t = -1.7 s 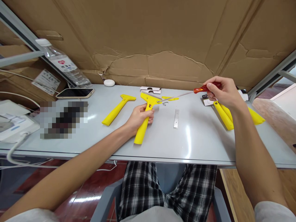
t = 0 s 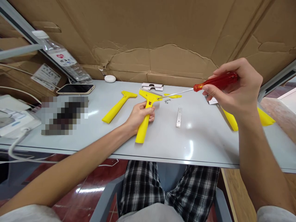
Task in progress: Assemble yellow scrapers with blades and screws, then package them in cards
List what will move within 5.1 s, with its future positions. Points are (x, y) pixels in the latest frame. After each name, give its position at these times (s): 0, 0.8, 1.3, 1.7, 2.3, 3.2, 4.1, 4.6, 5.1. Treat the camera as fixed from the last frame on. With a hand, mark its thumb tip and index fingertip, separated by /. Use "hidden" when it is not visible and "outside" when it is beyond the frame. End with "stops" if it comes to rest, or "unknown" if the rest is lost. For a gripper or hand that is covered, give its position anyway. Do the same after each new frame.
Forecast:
right hand: (202, 87)/(213, 77) (200, 93)/(213, 75) (200, 87)/(215, 73) (201, 91)/(215, 70) (201, 88)/(215, 71) (203, 85)/(215, 69) (202, 91)/(216, 68) (201, 88)/(215, 68) (206, 79)/(214, 65)

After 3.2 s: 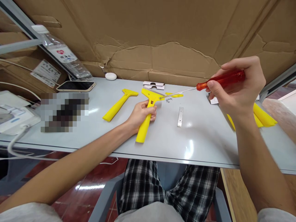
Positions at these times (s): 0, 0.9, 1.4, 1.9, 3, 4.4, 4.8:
right hand: (208, 84)/(221, 68) (207, 90)/(222, 66) (206, 87)/(221, 66) (211, 78)/(220, 64) (218, 76)/(218, 74) (215, 86)/(225, 69) (207, 83)/(221, 67)

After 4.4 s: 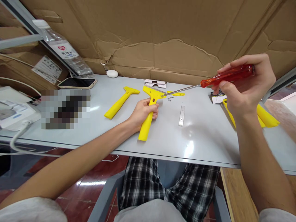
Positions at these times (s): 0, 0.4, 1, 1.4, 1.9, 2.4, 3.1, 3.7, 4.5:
red-handled screwdriver: (206, 83) (205, 86) (203, 85) (203, 84) (203, 85) (203, 86) (203, 85) stops
right hand: (219, 85)/(230, 67) (211, 81)/(226, 65) (206, 82)/(222, 65) (204, 86)/(224, 62) (206, 84)/(225, 61) (208, 90)/(226, 65) (208, 87)/(225, 61) (211, 85)/(223, 63) (203, 87)/(220, 65)

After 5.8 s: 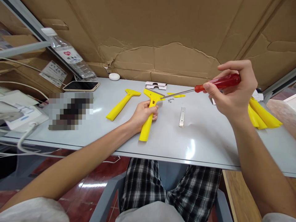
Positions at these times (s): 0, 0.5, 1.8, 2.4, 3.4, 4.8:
yellow scraper: (150, 113) (150, 113) (150, 114) (150, 114) (151, 114) (155, 117)
red-handled screwdriver: (200, 89) (199, 86) (200, 90) (199, 90) (191, 95) (188, 95)
right hand: (204, 85)/(217, 71) (204, 86)/(219, 68) (203, 85)/(216, 76) (201, 88)/(215, 71) (196, 98)/(198, 96) (193, 100)/(193, 98)

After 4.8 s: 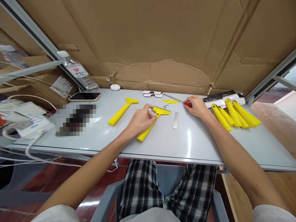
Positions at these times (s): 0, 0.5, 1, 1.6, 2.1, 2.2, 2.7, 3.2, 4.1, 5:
yellow scraper: (152, 121) (157, 125) (158, 125) (158, 125) (158, 125) (158, 125) (153, 125) (147, 124) (161, 129) (164, 131)
left hand: (156, 117)/(154, 109) (158, 112)/(154, 117) (146, 121)/(148, 113) (147, 120)/(149, 112) (153, 120)/(154, 115) (161, 126)/(161, 119) (159, 124)/(159, 124) (151, 121)/(147, 118) (162, 117)/(159, 117) (157, 115)/(159, 110)
right hand: (185, 105)/(185, 104) (170, 115)/(171, 110) (170, 118)/(173, 110) (170, 120)/(172, 111) (169, 120)/(172, 112) (169, 120)/(172, 111) (169, 120)/(172, 112) (170, 120)/(172, 112) (169, 119)/(171, 114) (169, 107)/(167, 108)

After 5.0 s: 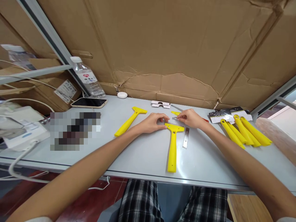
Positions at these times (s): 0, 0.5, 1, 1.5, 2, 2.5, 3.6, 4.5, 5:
right hand: (178, 119)/(176, 120) (176, 119)/(174, 120) (182, 127)/(181, 129) (182, 127)/(178, 127) (184, 127)/(179, 128) (184, 128)/(177, 129) (185, 129)/(176, 129) (186, 127)/(177, 128) (184, 127)/(176, 124)

